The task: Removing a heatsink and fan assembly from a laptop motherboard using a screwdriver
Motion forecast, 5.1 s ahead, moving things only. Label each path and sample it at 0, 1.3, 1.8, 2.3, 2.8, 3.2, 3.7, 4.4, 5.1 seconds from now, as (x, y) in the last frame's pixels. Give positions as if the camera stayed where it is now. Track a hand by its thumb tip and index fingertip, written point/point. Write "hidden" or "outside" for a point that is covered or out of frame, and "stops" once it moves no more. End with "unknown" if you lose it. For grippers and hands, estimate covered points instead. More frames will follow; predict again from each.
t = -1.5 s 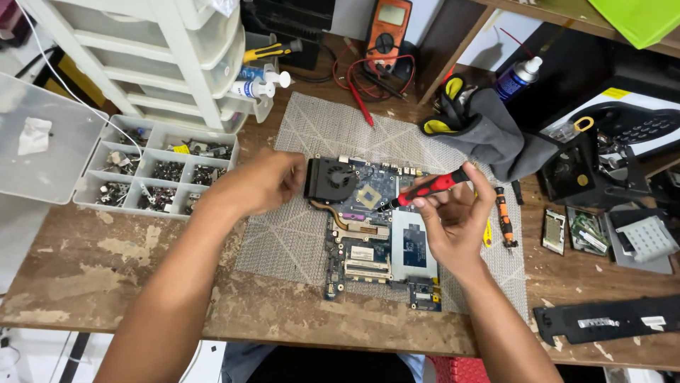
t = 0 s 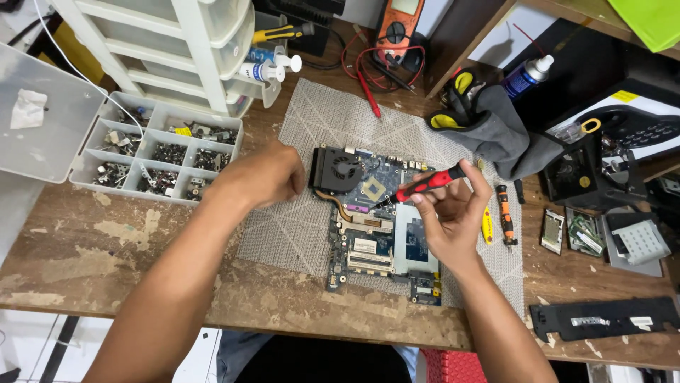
red and black screwdriver: (424, 185) (425, 187) (424, 188) (391, 185) (385, 185) (379, 180) (366, 182) (368, 187) (378, 182)
left hand: (291, 196)/(302, 196) (294, 196)/(300, 196) (295, 189)/(298, 190) (330, 208)/(335, 205) (333, 207)/(340, 209) (330, 207)/(340, 211) (332, 204)/(342, 210) (328, 206)/(338, 205) (327, 209)/(336, 201)
right hand: (417, 198)/(465, 162) (420, 198)/(467, 163) (418, 200)/(464, 167) (388, 197)/(431, 163) (385, 198)/(418, 167) (365, 193)/(399, 159) (353, 192)/(381, 160) (356, 198)/(381, 173) (365, 194)/(392, 164)

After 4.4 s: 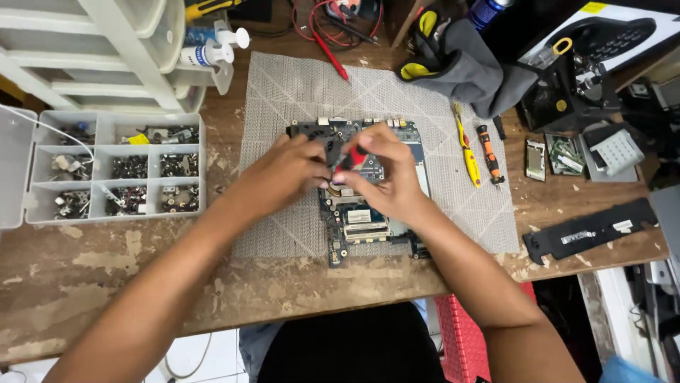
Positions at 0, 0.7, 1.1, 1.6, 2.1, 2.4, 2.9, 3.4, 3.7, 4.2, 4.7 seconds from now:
red and black screwdriver: (352, 157) (361, 149) (361, 149) (361, 149) (363, 148) (358, 152) (358, 153) (361, 158) (364, 149) (360, 152) (357, 159)
left hand: (314, 184)/(325, 181) (314, 188)/(322, 177) (293, 147)/(308, 143) (316, 160)/(316, 154) (331, 214)/(330, 180) stops
right hand: (342, 171)/(362, 141) (350, 164)/(372, 129) (348, 166)/(369, 121) (349, 167)/(378, 121) (350, 166)/(372, 124) (359, 169)/(372, 128) (358, 169)/(368, 127) (346, 172)/(361, 128) (355, 163)/(372, 114) (357, 168)/(371, 117) (355, 176)/(364, 135)

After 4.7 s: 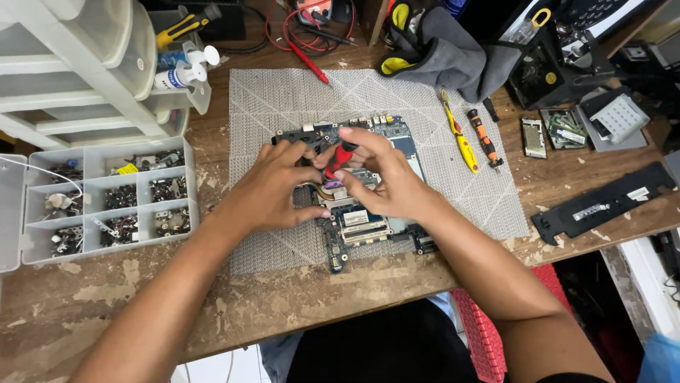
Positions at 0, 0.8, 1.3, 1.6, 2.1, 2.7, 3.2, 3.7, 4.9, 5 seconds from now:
right hand: (342, 176)/(342, 132) (341, 175)/(333, 131) (341, 180)/(330, 134) (333, 182)/(335, 128) (335, 174)/(336, 135) (340, 171)/(335, 126) (339, 170)/(338, 124) (336, 178)/(332, 135) (340, 177)/(335, 141) (335, 182)/(334, 147)

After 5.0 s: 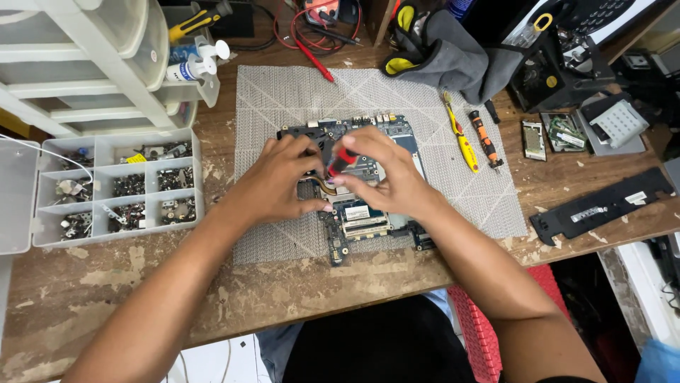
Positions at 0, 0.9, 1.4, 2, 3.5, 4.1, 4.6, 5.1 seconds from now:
red and black screwdriver: (343, 159) (346, 148) (344, 148) (347, 147) (373, 119) stops
left hand: (324, 209)/(321, 180) (323, 207)/(322, 180) (314, 185)/(321, 180) (317, 188)/(321, 179) (271, 178)/(279, 176) (268, 177)/(275, 177) (266, 182)/(274, 178) (266, 169)/(271, 175)
right hand: (339, 176)/(340, 139) (345, 164)/(351, 123) (340, 161)/(350, 114) (342, 165)/(352, 118) (368, 136)/(399, 81) (366, 138)/(395, 83) stops

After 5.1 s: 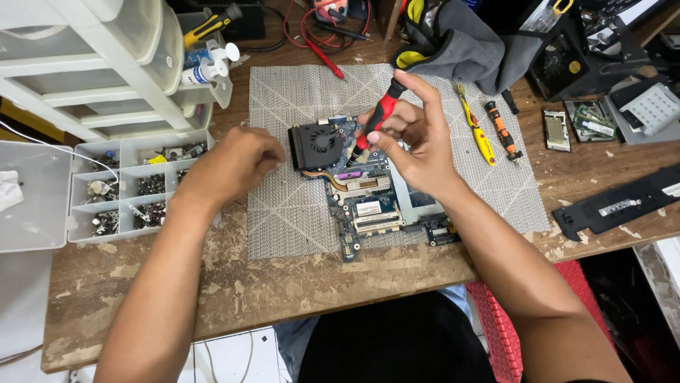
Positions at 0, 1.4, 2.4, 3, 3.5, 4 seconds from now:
red and black screwdriver: (377, 117) (367, 142) (362, 145) (361, 145) (358, 145) (366, 154)
laptop motherboard with fan and heatsink: (372, 182) (377, 176) (374, 169) stops
left hand: (277, 166)/(282, 172) (343, 213)/(346, 175) (342, 231)/(343, 150) (344, 230)/(346, 152) (344, 229)/(345, 161) (348, 229)/(347, 168)
right hand: (370, 136)/(398, 76) (363, 155)/(376, 102) (358, 161)/(368, 112) (354, 162)/(366, 113) (350, 162)/(361, 115) (346, 165)/(366, 130)

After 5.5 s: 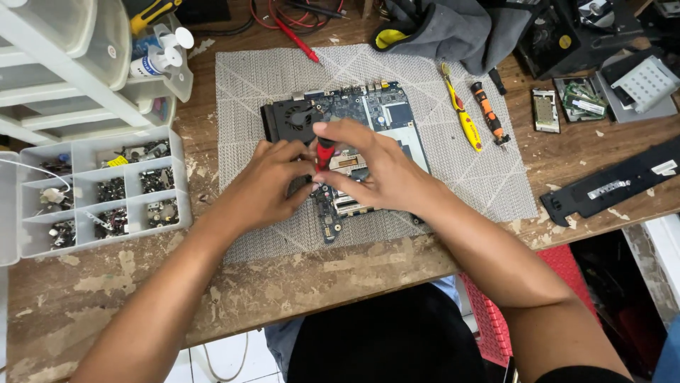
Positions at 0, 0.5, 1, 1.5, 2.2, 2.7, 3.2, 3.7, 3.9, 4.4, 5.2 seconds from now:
right hand: (324, 172)/(315, 127) (327, 166)/(317, 127) (330, 165)/(315, 126) (329, 164)/(315, 117) (331, 165)/(315, 124) (331, 175)/(308, 146) (321, 175)/(308, 132) (327, 169)/(314, 128) (332, 163)/(314, 117) (324, 165)/(318, 112) (330, 165)/(323, 128)

